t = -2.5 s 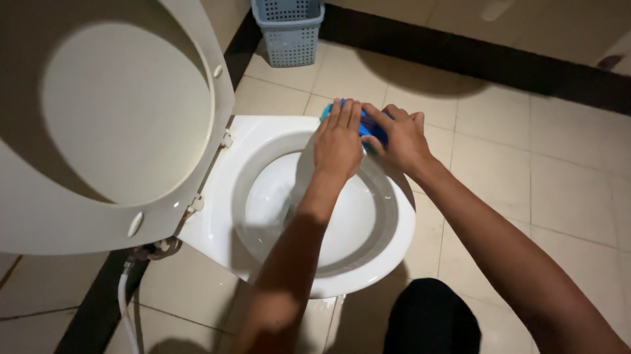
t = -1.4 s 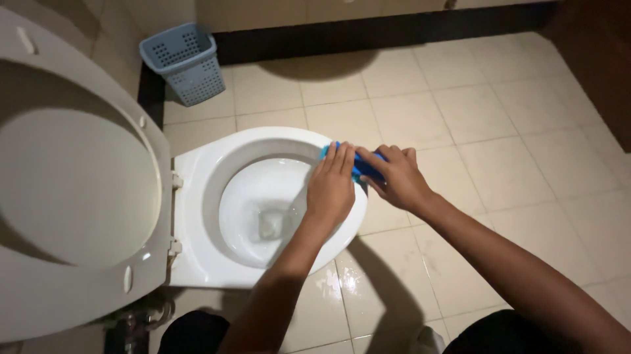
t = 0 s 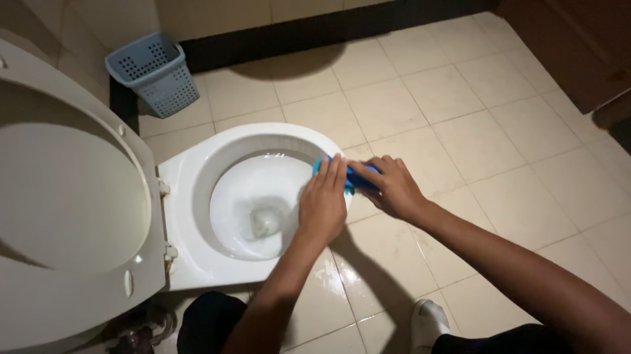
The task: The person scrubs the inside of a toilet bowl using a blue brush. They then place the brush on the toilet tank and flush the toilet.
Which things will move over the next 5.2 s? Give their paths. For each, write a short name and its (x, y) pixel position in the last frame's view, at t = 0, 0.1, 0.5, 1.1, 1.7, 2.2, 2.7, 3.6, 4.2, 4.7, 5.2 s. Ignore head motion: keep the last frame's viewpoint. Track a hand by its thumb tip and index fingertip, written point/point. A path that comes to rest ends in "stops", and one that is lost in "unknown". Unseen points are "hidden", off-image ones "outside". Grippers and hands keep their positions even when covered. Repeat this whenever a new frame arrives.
blue scrub brush: (349, 177) (349, 164) (346, 157) (341, 155) (341, 161) (349, 201) (352, 192) (349, 206) (333, 253) (344, 215) (346, 203)
left hand: (337, 190)/(341, 158) (338, 176)/(342, 147) (333, 167)/(339, 140) (329, 165)/(336, 138) (328, 172)/(335, 145) (337, 218)/(344, 186) (339, 207)/(346, 175) (342, 219)/(343, 187) (327, 271)/(329, 239) (340, 228)/(340, 198) (338, 216)/(340, 185)
right hand: (361, 191)/(349, 164) (358, 178)/(349, 150) (356, 172)/(347, 143) (351, 171)/(343, 141) (353, 177)/(344, 146) (359, 220)/(353, 189) (365, 210)/(354, 179) (357, 220)/(351, 193) (339, 274)/(336, 241) (351, 230)/(347, 201) (354, 218)/(347, 190)

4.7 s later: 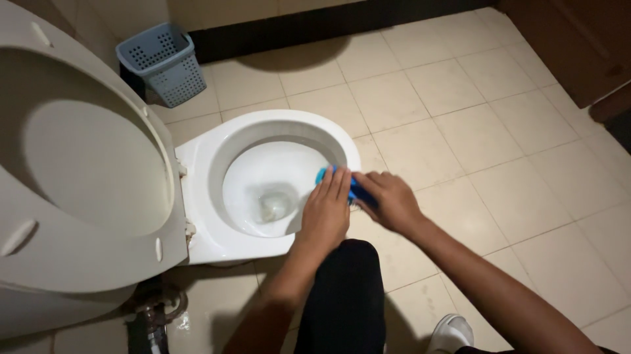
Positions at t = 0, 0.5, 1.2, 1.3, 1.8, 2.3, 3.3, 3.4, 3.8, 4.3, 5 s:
blue scrub brush: (351, 187) (352, 177) (356, 168) (354, 173) (357, 161) (344, 128) (334, 133) (332, 127) (338, 119) (365, 168) (332, 263)
left hand: (346, 201)/(347, 171) (344, 190)/(346, 160) (347, 178)/(350, 150) (343, 186)/(348, 156) (346, 174)/(351, 145) (333, 140)/(336, 112) (328, 149)/(324, 121) (326, 140)/(321, 114) (333, 130)/(325, 105) (367, 179)/(354, 157) (336, 272)/(313, 256)
right hand: (357, 201)/(354, 174) (360, 191)/(354, 163) (365, 183)/(356, 153) (363, 188)/(355, 160) (365, 176)/(358, 148) (356, 140)/(342, 113) (347, 144)/(333, 120) (345, 137)/(331, 113) (350, 130)/(336, 105) (376, 179)/(363, 156) (348, 270)/(325, 255)

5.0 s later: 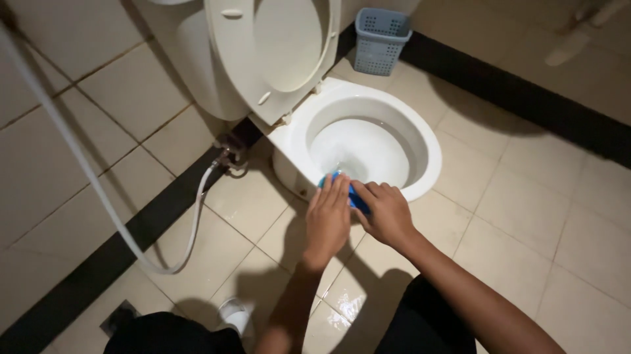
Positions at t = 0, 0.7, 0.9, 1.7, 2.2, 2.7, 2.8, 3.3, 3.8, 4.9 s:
blue scrub brush: (351, 194) (325, 184) (321, 179) (303, 161) (304, 155) (290, 133) (291, 134) (290, 138) (291, 140) (347, 189)
left hand: (347, 203)/(346, 177) (324, 191)/(317, 169) (321, 184)/(313, 163) (301, 167)/(295, 147) (301, 158)/(294, 137) (287, 137)/(281, 118) (288, 138)/(282, 118) (286, 146)/(280, 122) (289, 147)/(281, 125) (351, 199)/(336, 175)
right hand: (355, 211)/(353, 181) (329, 199)/(324, 174) (327, 192)/(321, 168) (306, 175)/(302, 152) (307, 167)/(298, 140) (291, 144)/(284, 117) (291, 145)/(285, 120) (291, 152)/(284, 123) (293, 153)/(284, 127) (354, 205)/(343, 177)

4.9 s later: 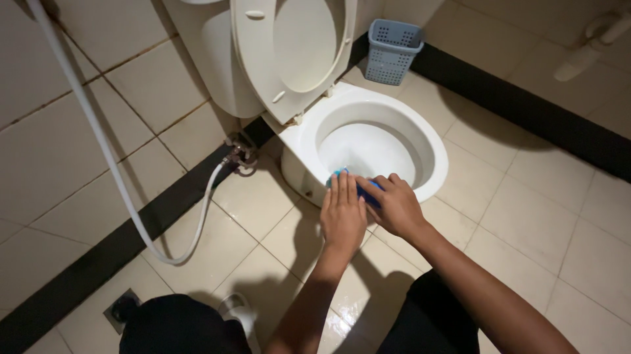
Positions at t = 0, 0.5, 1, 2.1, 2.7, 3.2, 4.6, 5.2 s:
blue scrub brush: (360, 189) (322, 171) (343, 184) (327, 168) (401, 191) (450, 173) (462, 165) (454, 170)
left hand: (362, 198)/(349, 175) (322, 178)/(310, 155) (346, 193)/(333, 171) (326, 174)/(318, 154) (402, 201)/(394, 175) (449, 180)/(446, 154) (456, 169)/(466, 150) (447, 178)/(458, 159)
right hand: (366, 204)/(356, 176) (325, 182)/(314, 156) (351, 199)/(339, 172) (330, 182)/(323, 155) (404, 205)/(401, 178) (450, 184)/(454, 158) (456, 178)/(471, 150) (445, 185)/(462, 157)

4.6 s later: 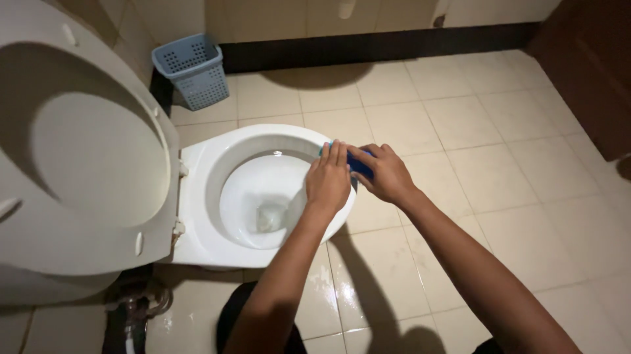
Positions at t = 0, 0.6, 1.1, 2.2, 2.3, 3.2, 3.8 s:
blue scrub brush: (350, 160) (349, 172) (347, 160) (349, 158) (349, 155) (321, 123) (339, 158)
left hand: (347, 166)/(341, 143) (349, 182)/(344, 158) (344, 164)/(341, 142) (346, 164)/(344, 141) (346, 162)/(345, 138) (318, 136)/(314, 108) (334, 168)/(332, 142)
right hand: (356, 176)/(347, 146) (354, 191)/(348, 160) (350, 175)/(344, 144) (348, 177)/(346, 143) (348, 172)/(346, 139) (323, 138)/(316, 108) (339, 176)/(335, 143)

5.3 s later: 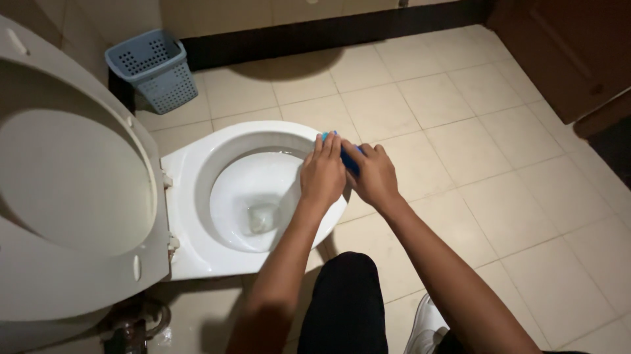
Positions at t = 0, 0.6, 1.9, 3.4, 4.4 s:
blue scrub brush: (345, 153) (346, 169) (347, 193) (342, 157) (311, 122)
left hand: (340, 161)/(336, 136) (342, 180)/(337, 153) (346, 207)/(337, 177) (342, 165)/(332, 142) (309, 131)/(299, 110)
right hand: (346, 171)/(342, 140) (350, 187)/(343, 157) (353, 210)/(344, 180) (349, 174)/(339, 143) (321, 133)/(305, 110)

